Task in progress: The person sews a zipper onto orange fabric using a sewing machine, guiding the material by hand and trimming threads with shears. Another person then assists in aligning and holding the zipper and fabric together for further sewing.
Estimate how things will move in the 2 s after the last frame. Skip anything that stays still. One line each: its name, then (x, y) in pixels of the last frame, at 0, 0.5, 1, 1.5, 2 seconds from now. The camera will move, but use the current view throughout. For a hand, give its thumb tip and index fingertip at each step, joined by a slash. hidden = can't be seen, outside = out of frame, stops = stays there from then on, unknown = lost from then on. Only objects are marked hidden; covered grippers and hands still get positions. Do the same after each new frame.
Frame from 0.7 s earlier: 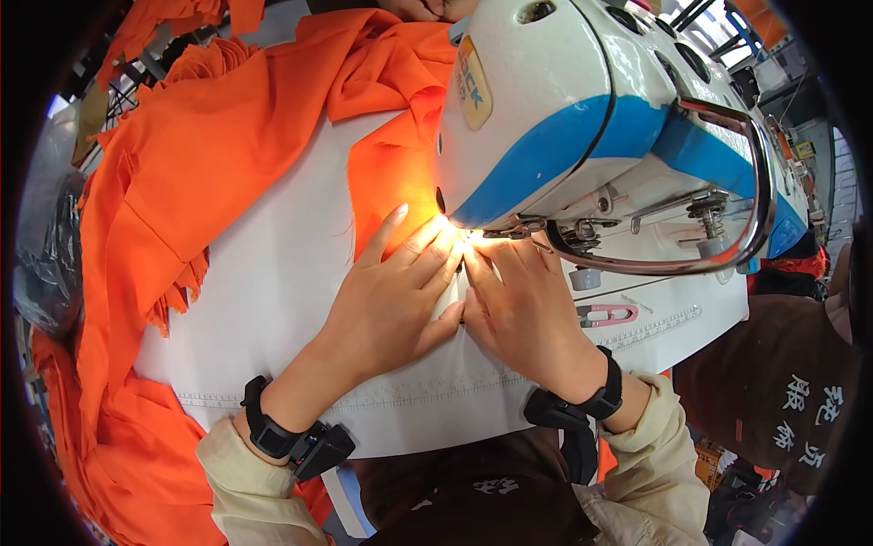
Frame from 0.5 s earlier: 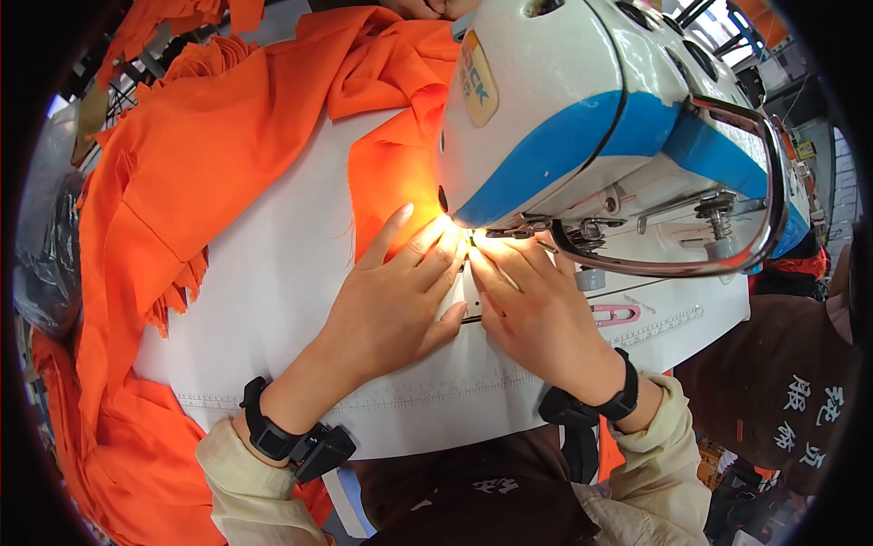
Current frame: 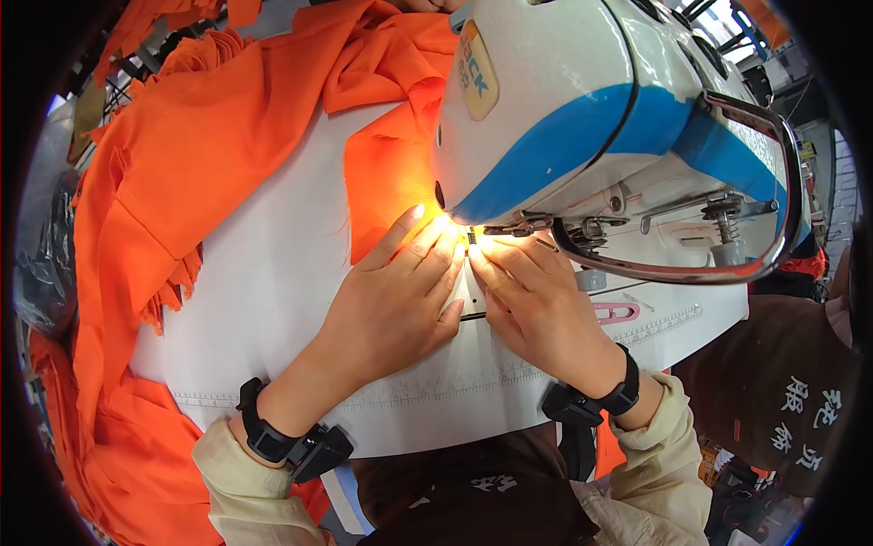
orange fabric garment: (391, 153) (395, 148) (392, 142) (392, 138) (392, 134)
left hand: (455, 302)/(454, 251) (456, 298)/(449, 246) (459, 300)/(446, 245) (459, 295)/(446, 240) (464, 296)/(448, 233)
right hand: (497, 299)/(479, 264) (496, 291)/(480, 252) (494, 295)/(488, 252) (485, 297)/(485, 248) (479, 298)/(481, 242)

